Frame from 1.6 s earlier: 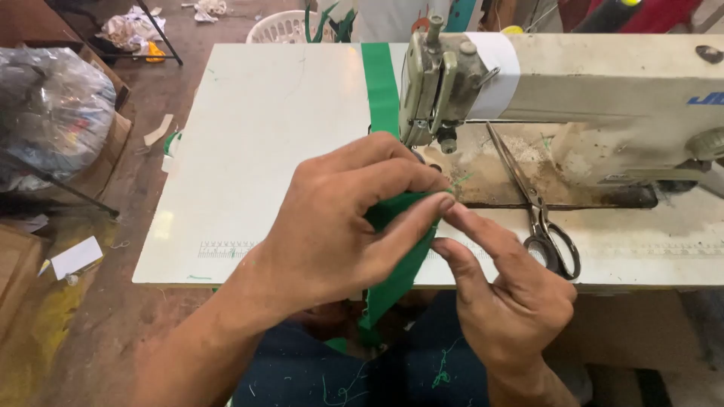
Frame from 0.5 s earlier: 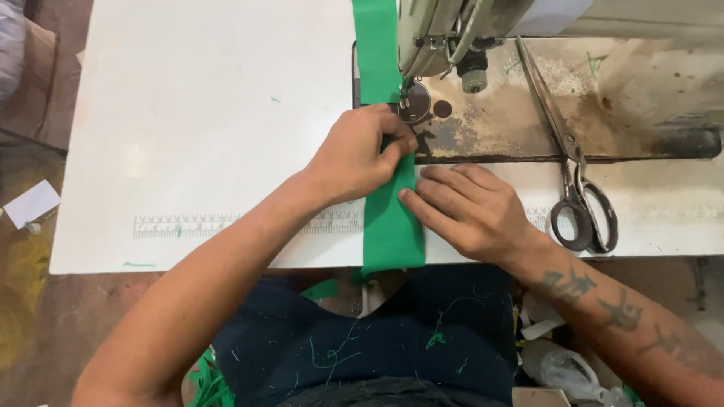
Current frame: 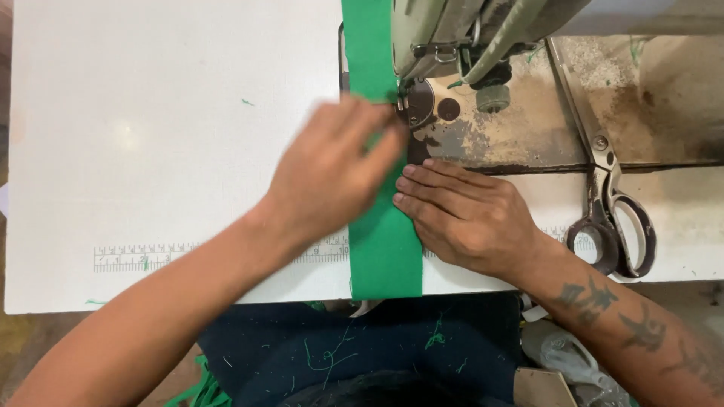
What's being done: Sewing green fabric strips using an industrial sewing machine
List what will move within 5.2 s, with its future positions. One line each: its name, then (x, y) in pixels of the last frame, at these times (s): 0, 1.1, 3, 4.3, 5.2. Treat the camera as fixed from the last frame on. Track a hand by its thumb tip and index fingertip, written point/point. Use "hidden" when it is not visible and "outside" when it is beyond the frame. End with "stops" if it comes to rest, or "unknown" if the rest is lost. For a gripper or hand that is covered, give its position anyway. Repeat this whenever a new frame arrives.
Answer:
long green fabric strip: (382, 209) (386, 196) (350, 259) (381, 174) (380, 192)
left hand: (388, 131)/(396, 132) (395, 160)/(406, 121) outside/(318, 395) (385, 126)/(393, 75) (337, 313)/(389, 241)
right hand: (406, 215)/(396, 200) (409, 182)/(396, 167) (474, 169)/(488, 193) (408, 230)/(396, 225) (420, 325)/(425, 285)

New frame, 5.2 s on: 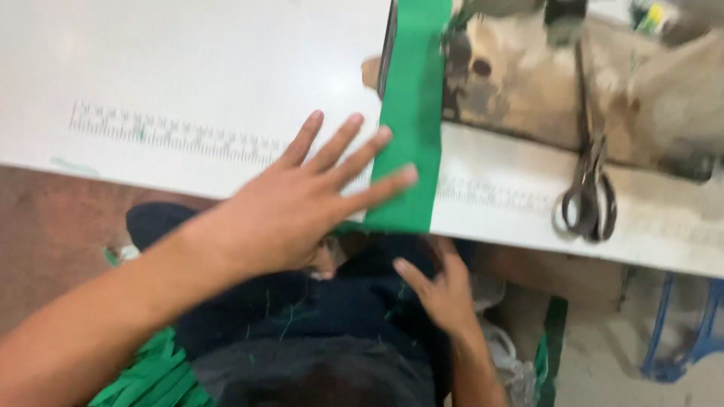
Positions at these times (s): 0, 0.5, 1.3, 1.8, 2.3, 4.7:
long green fabric strip: (409, 119) (432, 166) (412, 188) (419, 153) (417, 142) (398, 179)
left hand: (331, 239)/(411, 165) (601, 214)/outside (380, 187)/(425, 176) (410, 172)/(440, 134) (406, 169)/(421, 120) outside/(641, 376)
right hand: (401, 271)/(410, 237) (560, 142)/(565, 143) (422, 253)/(411, 242) (428, 271)/(420, 250) (430, 262)/(421, 241) (526, 95)/(538, 109)

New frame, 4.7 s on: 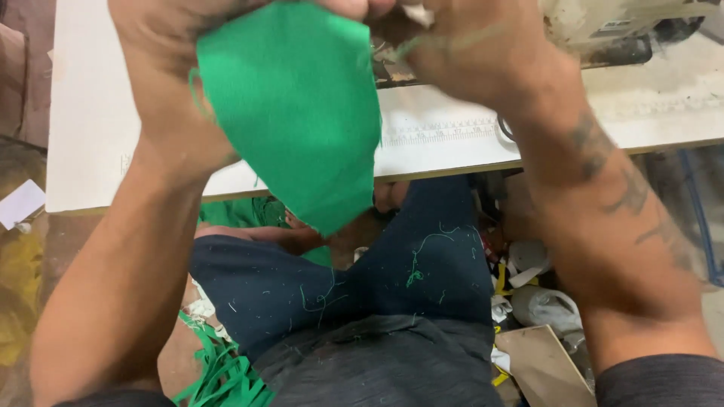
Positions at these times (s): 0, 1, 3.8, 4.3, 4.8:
long green fabric strip: (294, 107) (356, 107) (367, 128) (338, 132) (292, 138)
left hand: (358, 184)/(389, 124) (366, 148)/(380, 113) (338, 175)/(327, 83) unknown
right hand: (404, 38)/(409, 43) (388, 203)/(387, 191) (389, 227)/(390, 210) unknown

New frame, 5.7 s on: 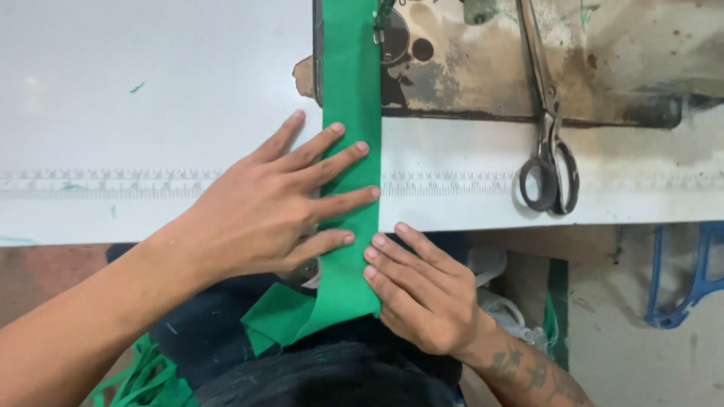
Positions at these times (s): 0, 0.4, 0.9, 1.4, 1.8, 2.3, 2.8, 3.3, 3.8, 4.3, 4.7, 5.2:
long green fabric strip: (351, 130) (351, 111) (355, 136) (346, 79) (388, 289) (403, 160) (352, 213) (352, 221) (351, 133) (352, 97) (345, 27) (367, 100)
left hand: (354, 246)/(378, 191) (354, 187)/(377, 131) (367, 138)/(382, 99) (334, 203)/(385, 144) outside unknown
right hand: (376, 296)/(369, 272) (379, 217)/(370, 204) (381, 160)/(363, 136) (345, 282)/(344, 266) (482, 251)/(478, 230) (537, 36)/(561, 122) (382, 300)/(363, 293) (370, 305)/(370, 287) (388, 264)/(368, 244) (380, 174)/(364, 165) (371, 277)/(386, 235) (533, 231)/(496, 237)

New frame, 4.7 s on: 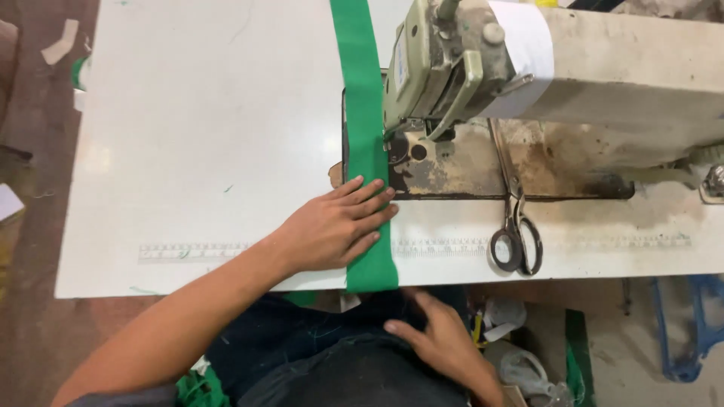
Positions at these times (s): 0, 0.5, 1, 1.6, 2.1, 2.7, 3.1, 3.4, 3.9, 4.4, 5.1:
long green fabric strip: (366, 147) (380, 224) (395, 176) (376, 222) (375, 194) (369, 165) (365, 127) (372, 156) (372, 144) (369, 176) (369, 158)
left hand: (379, 239)/(398, 207) (439, 325)/(461, 325) (416, 204)/(446, 227) (388, 266)/(400, 231) (379, 279)/(397, 237) (376, 217)/(395, 179) (380, 226)/(394, 207) (380, 219)/(403, 211) (379, 197)/(404, 197) (383, 239)/(401, 212) (377, 237)/(383, 217)
right hand: (389, 323)/(401, 287) (488, 290)/(464, 293) (414, 147)/(451, 173) (395, 335)/(389, 327) (398, 320)/(389, 302) (391, 252)/(383, 242) (394, 257)/(385, 249) (409, 216)/(400, 208) (423, 194)/(414, 186) (387, 276)/(379, 271) (379, 276)/(384, 232)

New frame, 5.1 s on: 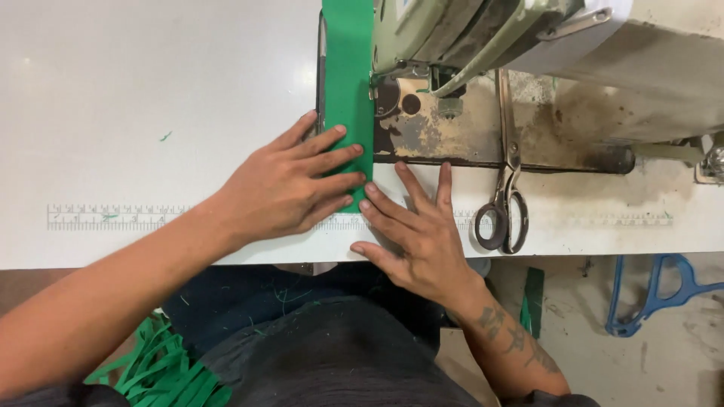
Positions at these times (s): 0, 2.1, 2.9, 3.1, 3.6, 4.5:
long green fabric strip: (348, 107) outside (141, 134) (164, 163) (239, 150) (272, 110)
large metal scissors: (510, 158) (510, 158) (476, 158) (423, 237) (505, 176) (554, 208)
left hand: (353, 205)/(361, 181) outside (281, 273)/(239, 225) (276, 272)/(244, 238) (232, 359)/(219, 366) (266, 181)/(267, 169)
right hand: (352, 247)/(361, 202) (651, 223)/(616, 194) (475, 169)/(486, 160) (413, 236)/(423, 227) (495, 164)/(500, 151) (328, 219)/(328, 190)

